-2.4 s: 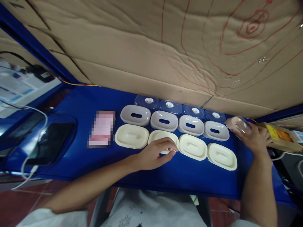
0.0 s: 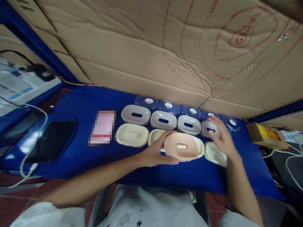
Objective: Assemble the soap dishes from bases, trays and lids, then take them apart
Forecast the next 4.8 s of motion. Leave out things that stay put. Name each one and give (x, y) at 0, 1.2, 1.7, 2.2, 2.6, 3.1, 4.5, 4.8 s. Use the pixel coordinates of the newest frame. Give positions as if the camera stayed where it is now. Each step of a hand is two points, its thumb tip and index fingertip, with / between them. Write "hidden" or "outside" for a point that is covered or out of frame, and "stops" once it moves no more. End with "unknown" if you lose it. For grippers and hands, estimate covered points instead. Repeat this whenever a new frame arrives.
peach slotted tray: (182, 146) (216, 123) (224, 129) (229, 134) (233, 137) stops
cream soap dish base: (182, 149) (183, 148) (182, 147) (180, 150) (180, 149) (181, 153) (236, 157) (233, 154)
left hand: (179, 165)/(177, 132) (177, 162)/(177, 132) (173, 148)/(177, 132) (173, 150)/(178, 134) (175, 159)/(179, 136) (175, 169)/(181, 139) (177, 157)/(182, 148) (177, 162)/(185, 152)
right hand: (209, 132)/(209, 120) (215, 138)/(212, 120) unknown

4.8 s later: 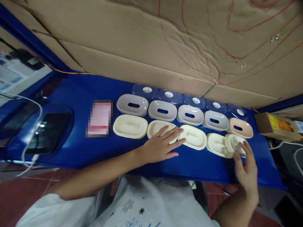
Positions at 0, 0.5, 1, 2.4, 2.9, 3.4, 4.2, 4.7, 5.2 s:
gray slotted tray: (133, 105) (133, 105) (133, 105) (135, 105) (133, 120) (132, 126) (132, 129) stops
clear lid with sticker: (145, 91) (145, 91) (145, 91) (145, 91) (145, 91) (145, 91) (145, 91) (145, 93) (137, 104)
left hand: (177, 154)/(185, 143) (177, 156)/(185, 139) (162, 138)/(167, 125) (142, 114)/(139, 96) (137, 129)/(133, 109) (138, 136)/(134, 118) (146, 104)/(145, 87) (146, 104)/(147, 91) (141, 111)/(139, 98)
right hand: (233, 155)/(238, 142) (218, 150)/(223, 137) (208, 147)/(214, 131) (174, 153)/(168, 137) (175, 152)/(169, 136) (173, 154)/(165, 141) (174, 152)/(167, 141) stops

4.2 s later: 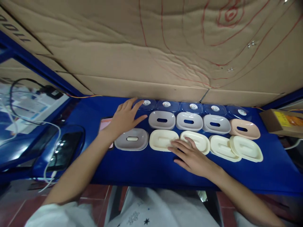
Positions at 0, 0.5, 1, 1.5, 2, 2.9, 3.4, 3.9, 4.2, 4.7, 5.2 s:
gray slotted tray: (132, 139) (132, 139) (132, 139) (132, 139) (132, 139) (132, 148) (133, 151) (133, 153) (133, 155) (130, 150) (132, 120)
cream soap dish base: (132, 140) (132, 140) (132, 140) (132, 140) (132, 140) (131, 150) (133, 152) (133, 154) (133, 156) (130, 152) (132, 122)
clear lid with sticker: (145, 105) (144, 106) (138, 116) (136, 124) (131, 140) (134, 147) (135, 150) (135, 152) (135, 153) (132, 148) (134, 117)
left hand: (145, 115)/(143, 101) (146, 115)/(146, 104) (142, 123)/(139, 111) (142, 132)/(141, 112) (136, 150)/(140, 128) (138, 162)/(146, 136) (137, 165)/(150, 141) (135, 170)/(147, 141) (131, 171)/(145, 142) (129, 162)/(142, 137) (138, 129)/(141, 108)

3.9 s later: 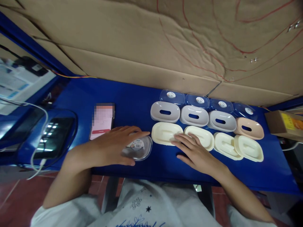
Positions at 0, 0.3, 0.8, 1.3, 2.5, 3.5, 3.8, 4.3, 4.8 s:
gray slotted tray: (134, 148) (134, 149) (131, 143) (133, 110) (134, 103) (135, 103) (134, 101) (133, 91) (133, 91)
cream soap dish base: (134, 149) (134, 151) (131, 145) (133, 112) (135, 105) (135, 105) (135, 103) (133, 93) (133, 93)
clear lid with sticker: (135, 145) (135, 146) (132, 140) (134, 106) (134, 99) (134, 99) (134, 97) (133, 88) (133, 88)
left hand: (134, 163)/(149, 134) (130, 163)/(146, 135) (128, 154)/(143, 130) (139, 119)/(143, 96) (142, 109)/(138, 89) (142, 110)/(137, 90) (141, 108)/(138, 87) (155, 116)/(160, 101) (157, 121)/(158, 106)

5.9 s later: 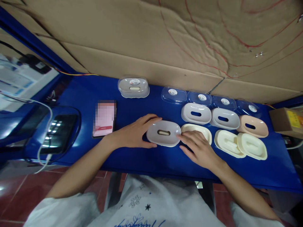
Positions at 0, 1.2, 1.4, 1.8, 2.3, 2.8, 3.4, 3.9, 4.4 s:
clear lid with sticker: (174, 95) (174, 95) (174, 95) (174, 95) (174, 95) (174, 95) (174, 95) (174, 95) (169, 100)
left hand: (157, 147)/(163, 119) (157, 147)/(168, 129) (158, 147)/(169, 129) (159, 147)/(169, 130) (158, 147)/(169, 130) (158, 146)/(169, 131) (160, 147)/(169, 131) (171, 113)/(176, 96) (165, 111)/(169, 94)
right hand: (182, 146)/(177, 137) (180, 146)/(176, 138) (180, 146)/(175, 139) (179, 146)/(174, 139) (180, 147)/(174, 139) (178, 147)/(175, 141) (176, 148)/(172, 141) (180, 145)/(173, 139) (185, 145)/(174, 137)

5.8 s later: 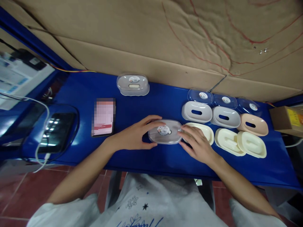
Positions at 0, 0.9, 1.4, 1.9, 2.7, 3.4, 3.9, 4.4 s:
gray slotted tray: (165, 133) (165, 133) (165, 130) (162, 99) (160, 90) stops
cream soap dish base: (165, 134) (165, 134) (165, 132) (162, 101) (161, 91) stops
clear lid with sticker: (165, 130) (165, 130) (164, 127) (162, 95) (160, 86) stops
cream soap dish base: (198, 134) (198, 134) (198, 134) (198, 134) (188, 132) (180, 132) stops
gray slotted tray: (197, 112) (197, 112) (197, 112) (197, 112) (197, 112) (197, 113) (182, 128) (180, 131)
left hand: (156, 144)/(166, 126) (157, 145)/(165, 125) (158, 142)/(165, 123) (158, 106)/(162, 94) (155, 100)/(149, 84) (171, 141)/(172, 133) (170, 140)/(177, 114) (170, 140)/(178, 121)
right hand: (181, 143)/(177, 133) (181, 142)/(176, 133) (179, 142)/(176, 129) (183, 140)/(180, 133) (182, 145)/(176, 145) (201, 125)/(197, 117) (188, 140)/(181, 134) (185, 144)/(177, 140)

